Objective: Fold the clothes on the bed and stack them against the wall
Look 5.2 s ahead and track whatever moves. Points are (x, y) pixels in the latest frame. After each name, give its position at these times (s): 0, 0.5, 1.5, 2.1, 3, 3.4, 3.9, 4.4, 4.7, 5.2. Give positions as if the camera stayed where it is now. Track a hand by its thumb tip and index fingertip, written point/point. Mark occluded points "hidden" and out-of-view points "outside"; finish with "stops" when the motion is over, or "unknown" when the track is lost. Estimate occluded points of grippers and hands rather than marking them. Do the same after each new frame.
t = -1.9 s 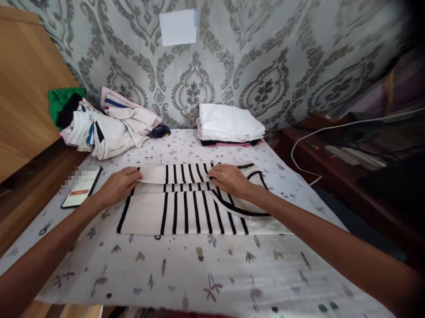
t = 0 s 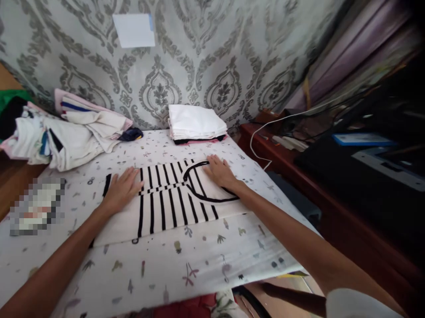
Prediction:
white top with black stripes: (167, 200) (175, 195) (164, 199) (168, 195) (193, 195) (194, 195) (197, 192) stops
left hand: (138, 181)/(137, 170) (113, 171)/(113, 164) (115, 177)/(114, 173) (114, 177)/(111, 175) (174, 163)/(169, 163) (180, 160)/(173, 161) (178, 166)/(180, 162) (176, 177)/(178, 166) (164, 171)/(163, 163) (153, 171)/(147, 170)
right hand: (201, 168)/(204, 158) (132, 209)/(136, 187) (84, 254)/(98, 231) (97, 237)/(96, 235) (181, 216)/(179, 199) (187, 215)/(185, 198) (190, 211)/(188, 193) (167, 231)/(170, 204) (151, 247)/(150, 222) (161, 227)/(159, 228)

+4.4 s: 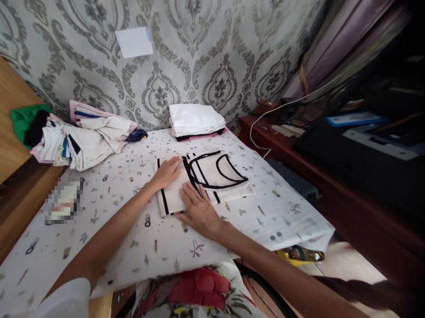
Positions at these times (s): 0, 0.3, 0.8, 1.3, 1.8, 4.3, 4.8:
white top with black stripes: (201, 183) (201, 183) (200, 181) (217, 175) (223, 178) (192, 110) (199, 112)
left hand: (181, 170)/(182, 160) (169, 166)/(169, 159) (160, 166)/(155, 166) (196, 137)/(194, 135) (225, 145)/(223, 143) (184, 106)/(179, 99) (139, 132)/(140, 127)
right hand: (176, 215)/(177, 192) (163, 228)/(160, 208) (171, 211)/(168, 213) (222, 193)/(223, 191) (252, 188)/(256, 190) (201, 101)/(203, 96) (183, 117)/(183, 110)

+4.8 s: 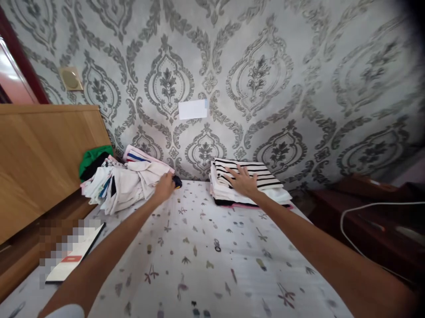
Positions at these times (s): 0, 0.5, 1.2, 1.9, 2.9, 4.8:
navy shirt with yellow lettering: (177, 182) (177, 182) (175, 183) (193, 305) outside (191, 292)
left hand: (173, 183)/(175, 178) (121, 161)/(115, 156) (173, 182)/(175, 181) (180, 268)/(187, 249) (125, 237)/(121, 234) (150, 207)/(148, 203)

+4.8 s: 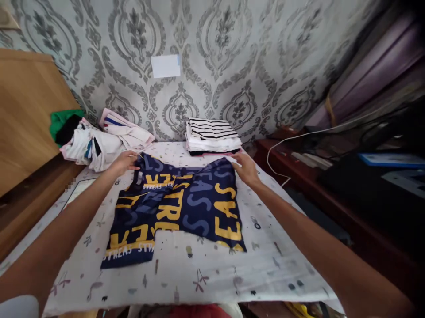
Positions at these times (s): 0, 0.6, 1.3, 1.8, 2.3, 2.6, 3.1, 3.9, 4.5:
navy shirt with yellow lettering: (178, 203) (178, 204) (180, 219) (185, 219) (185, 210) stops
left hand: (140, 157)/(138, 154) (123, 247)/(136, 236) (146, 181)/(149, 179) (150, 172)/(160, 171) (156, 165)/(160, 162) (161, 182)/(164, 181) (159, 174)/(164, 175) (168, 172)/(168, 162) (165, 175)/(162, 165)
right hand: (232, 161)/(231, 157) (235, 239)/(227, 236) (232, 187)/(224, 181) (226, 176)/(222, 172) (229, 173)/(227, 171) (230, 175)/(225, 171) (232, 176)/(227, 177) (209, 175)/(207, 167) (235, 180)/(236, 171)

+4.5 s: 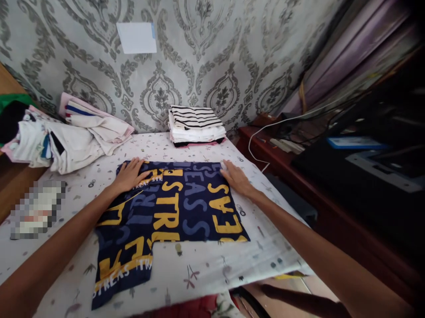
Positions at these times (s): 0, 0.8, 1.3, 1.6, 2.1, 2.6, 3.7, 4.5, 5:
navy shirt with yellow lettering: (171, 205) (169, 204) (173, 186) (173, 186) (172, 184) (175, 185) (176, 185) (173, 185) (165, 185)
right hand: (220, 169)/(220, 160) (241, 232)/(233, 233) (221, 180)/(225, 188) (222, 186)/(224, 191) (225, 188)/(225, 193) (230, 191)/(227, 183) (143, 186)/(143, 174) (208, 172)/(203, 170) (233, 179)/(228, 180)

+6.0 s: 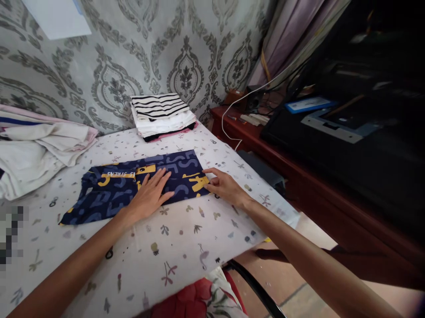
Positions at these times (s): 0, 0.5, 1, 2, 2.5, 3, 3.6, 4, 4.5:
navy shirt with yellow lettering: (141, 186) (140, 186) (141, 186) (150, 184) (142, 185) (128, 187) (126, 189) (123, 190) (118, 190)
left hand: (173, 192)/(173, 173) (178, 169)/(180, 164) (189, 153)/(189, 154) (185, 155)/(190, 149) (169, 147)/(174, 144) (143, 156)/(143, 157) (137, 156)/(139, 147) (142, 173)/(144, 163) (131, 207)/(138, 215)
right hand: (204, 184)/(200, 174) (202, 184)/(200, 175) (202, 187)/(200, 176) (202, 182)/(209, 183) (188, 175)/(193, 175) (140, 195)/(137, 192) (138, 186)/(139, 184) (162, 185)/(166, 181) (161, 185)/(166, 188)

